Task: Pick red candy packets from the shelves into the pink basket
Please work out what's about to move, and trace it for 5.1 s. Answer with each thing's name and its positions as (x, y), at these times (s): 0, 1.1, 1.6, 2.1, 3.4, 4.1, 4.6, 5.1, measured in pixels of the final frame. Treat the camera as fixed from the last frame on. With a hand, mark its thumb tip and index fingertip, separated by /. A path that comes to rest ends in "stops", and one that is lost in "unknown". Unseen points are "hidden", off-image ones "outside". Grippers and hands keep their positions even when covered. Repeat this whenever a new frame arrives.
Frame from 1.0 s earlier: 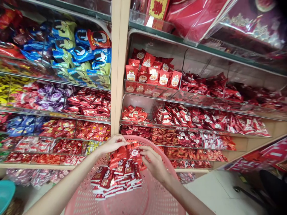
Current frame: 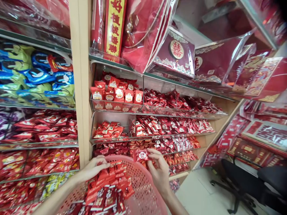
pink plastic basket: (114, 197) (115, 192) (116, 185) (117, 185) (116, 200) (126, 184) (140, 175) (144, 172)
red candy packet with round white logo: (141, 155) (112, 180) (107, 173) (107, 168) (115, 162) (124, 162) (138, 161) (142, 161)
left hand: (111, 163)/(105, 170) (111, 162)/(110, 169) (108, 162)/(107, 167) (111, 157)/(110, 162) (112, 162)/(111, 167) (122, 163)/(116, 169) (135, 162)/(130, 167) (139, 161)/(135, 165)
right hand: (150, 160)/(149, 158) (115, 174)/(114, 174) (108, 168)/(111, 167) (110, 160)/(111, 160) (120, 160)/(120, 165) (130, 157)/(130, 164) (144, 157)/(143, 165) (147, 157)/(147, 165)

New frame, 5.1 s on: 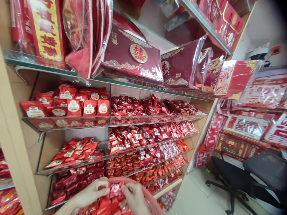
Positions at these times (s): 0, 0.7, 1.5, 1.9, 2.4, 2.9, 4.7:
pink plastic basket: (117, 206) (111, 207) (101, 208) (99, 210) outside outside outside
red candy packet with round white logo: (115, 189) (109, 191) (95, 194) (92, 196) (88, 198) (83, 200) (151, 113)
left hand: (112, 190)/(107, 197) (105, 192)/(99, 199) (88, 196)/(86, 201) (86, 198)/(81, 205) (81, 201)/(77, 209) (75, 203)/(73, 211) outside/(52, 213)
right hand: (121, 183)/(123, 193) (118, 178)/(119, 190) (124, 104)/(125, 106) (130, 105)/(127, 104) (127, 104)/(125, 105) (124, 112)/(122, 110) (152, 110)/(151, 111)

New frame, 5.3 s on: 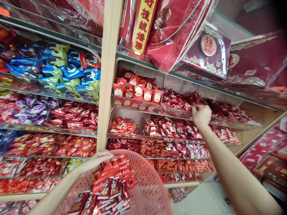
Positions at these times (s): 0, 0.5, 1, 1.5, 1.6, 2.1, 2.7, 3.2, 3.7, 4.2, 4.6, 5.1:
pink plastic basket: (120, 192) (118, 197) (113, 201) (113, 201) (114, 200) (113, 202) (111, 206) (112, 212) (113, 210) (114, 202) (114, 197) (114, 198)
dark red candy packet with white ends: hidden hidden hidden hidden (139, 126) (130, 143) (118, 159) hidden hidden hidden hidden hidden
left hand: (113, 156)/(116, 159) (113, 156)/(115, 159) (111, 157)/(113, 160) (110, 158)/(113, 161) (111, 158)/(112, 161) (112, 158)/(113, 162) (114, 160)/(115, 164) (120, 160)/(119, 165) (119, 160)/(118, 165) (119, 159)/(118, 164) (116, 158)/(116, 160) (113, 158)/(113, 162)
right hand: (193, 107)/(194, 106) (140, 124)/(138, 121) (134, 133)/(138, 128) (138, 130)/(139, 126) (139, 129)/(139, 125) (135, 144)/(136, 137) (124, 175)/(118, 169) (97, 207)/(92, 208) outside outside/(91, 210) (102, 175)/(104, 167) (135, 138)/(136, 134)

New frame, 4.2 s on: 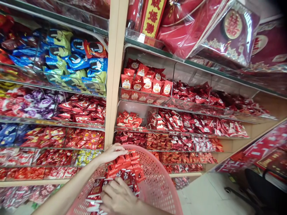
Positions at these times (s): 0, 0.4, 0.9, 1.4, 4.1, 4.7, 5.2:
pink plastic basket: (126, 190) (125, 186) (125, 187) (123, 190) (121, 200) stops
small orange-red candy packet: hidden hidden hidden (142, 125) (142, 188) (141, 175) (140, 165)
left hand: (127, 151)/(127, 156) (124, 150)/(124, 152) (122, 151)/(122, 154) (122, 151)/(122, 153) stops
right hand: (99, 210)/(104, 196) (113, 166)/(114, 159) (141, 131)/(142, 128) (138, 121)/(140, 120) (143, 194)/(141, 189) unknown

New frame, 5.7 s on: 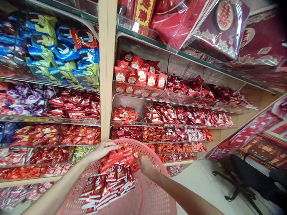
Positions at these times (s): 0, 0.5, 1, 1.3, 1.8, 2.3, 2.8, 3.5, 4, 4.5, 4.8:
pink plastic basket: (119, 188) (120, 181) (121, 177) (120, 179) (120, 180) (119, 183) (118, 185) (118, 186) (117, 187) (118, 190) (116, 189)
small orange-red candy packet: hidden hidden hidden (132, 118) (136, 116) (121, 147) (118, 149) (118, 147) (118, 147) (120, 147) (138, 157)
left hand: (118, 146)/(119, 150) (116, 145)/(117, 149) (116, 145)/(116, 149) (116, 145)/(116, 149) (116, 145)/(117, 149) (117, 144)/(117, 149) (116, 147)/(113, 152) (117, 145)/(114, 150) (117, 145)/(113, 151) (117, 145)/(115, 150) (114, 142)/(113, 150)
right hand: (139, 160)/(139, 158) (140, 124)/(140, 127) (128, 119)/(135, 113) (131, 120)/(135, 115) (135, 117)/(137, 116) (121, 150)/(124, 146) (124, 150)/(127, 153) (124, 151)/(123, 159) (127, 154)/(127, 161) (119, 154)/(118, 141) (138, 162)/(138, 153)

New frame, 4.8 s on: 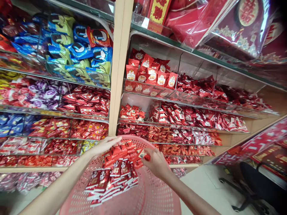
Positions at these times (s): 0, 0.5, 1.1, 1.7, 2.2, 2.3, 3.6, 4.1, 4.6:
pink plastic basket: (122, 184) (124, 184) (124, 177) (123, 169) (123, 171) (123, 171) (122, 183) stops
small orange-red candy packet: hidden hidden hidden (140, 114) (143, 111) (144, 108) (144, 168) (140, 172) (138, 172)
right hand: (143, 159)/(143, 151) (142, 177)/(142, 164) (142, 146)/(145, 151) (138, 116)/(139, 112) (143, 110)/(143, 110) (145, 107)/(144, 108) (146, 173)/(146, 171) (143, 178)/(144, 177) (142, 175)/(143, 174)

